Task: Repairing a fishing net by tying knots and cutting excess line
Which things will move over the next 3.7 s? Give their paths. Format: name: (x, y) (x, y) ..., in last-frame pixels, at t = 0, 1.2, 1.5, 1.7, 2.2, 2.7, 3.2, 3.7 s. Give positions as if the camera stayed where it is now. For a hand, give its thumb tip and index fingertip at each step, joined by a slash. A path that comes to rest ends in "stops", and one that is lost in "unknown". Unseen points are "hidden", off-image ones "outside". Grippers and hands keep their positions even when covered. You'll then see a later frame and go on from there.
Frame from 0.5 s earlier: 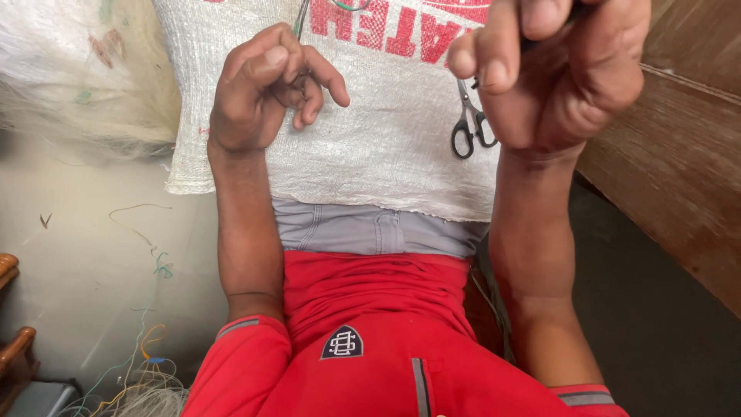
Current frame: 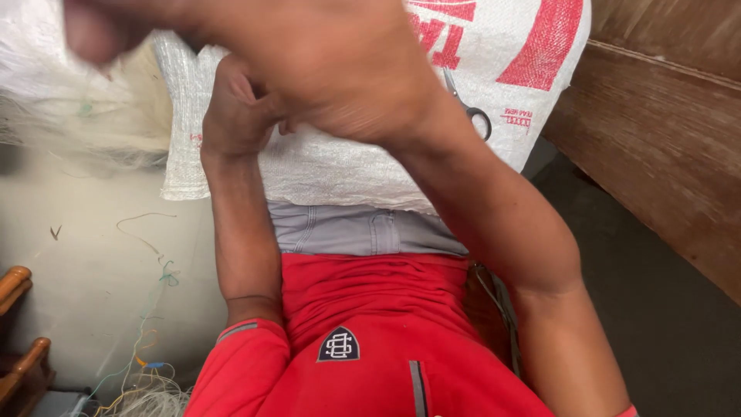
black netting needle: hidden (308, 83) (308, 85) (311, 87) (312, 86) (322, 87) (322, 87) (316, 99)
fishing net section with green cord: hidden (280, 94) (283, 99) (284, 101) (284, 102) (288, 103) (298, 105) (292, 99)
left hand: (298, 96)/(293, 92) (263, 81)/(271, 94) (266, 82)/(280, 93) (267, 82)/(276, 95) (266, 84)/(285, 91) (273, 84)/(288, 92) (291, 80)/(298, 91) (289, 81)/(306, 84)
right hand: outside (302, 89)/(294, 77) (299, 92)/(292, 82) (299, 92)/(292, 82) (301, 90)/(294, 82) (303, 96)/(296, 85) (304, 94)/(307, 86) (310, 110)/(314, 95)

